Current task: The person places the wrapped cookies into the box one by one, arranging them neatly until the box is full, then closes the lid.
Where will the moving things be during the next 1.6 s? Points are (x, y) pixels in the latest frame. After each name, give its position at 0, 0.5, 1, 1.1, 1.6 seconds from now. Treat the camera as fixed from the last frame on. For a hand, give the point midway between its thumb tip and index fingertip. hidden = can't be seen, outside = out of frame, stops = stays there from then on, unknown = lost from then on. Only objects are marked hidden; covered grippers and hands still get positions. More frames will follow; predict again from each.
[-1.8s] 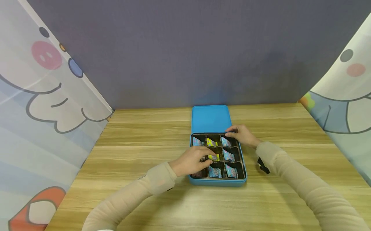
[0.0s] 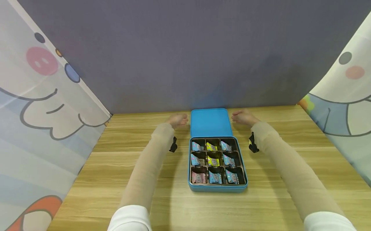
left hand: (185, 116) (190, 120) (191, 123) (191, 123) unknown

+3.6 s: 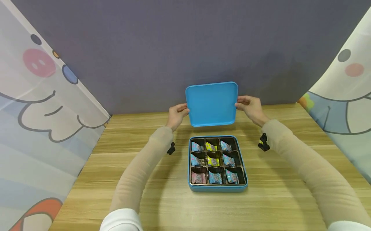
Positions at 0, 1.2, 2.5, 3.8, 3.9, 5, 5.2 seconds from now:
blue square tin lid: (212, 104) (211, 116) (215, 144) (220, 157) stops
left hand: (188, 106) (182, 115) (185, 147) (193, 160) stops
right hand: (237, 101) (241, 113) (247, 143) (247, 162) (247, 163) stops

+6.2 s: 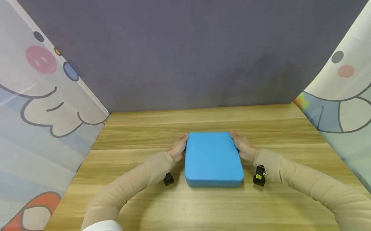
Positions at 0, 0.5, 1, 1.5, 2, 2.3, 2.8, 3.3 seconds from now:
left hand: (188, 135) (189, 131) (188, 133) (188, 152) stops
right hand: (233, 134) (231, 129) (232, 132) (235, 154) (234, 155) (236, 157) (237, 153) unknown

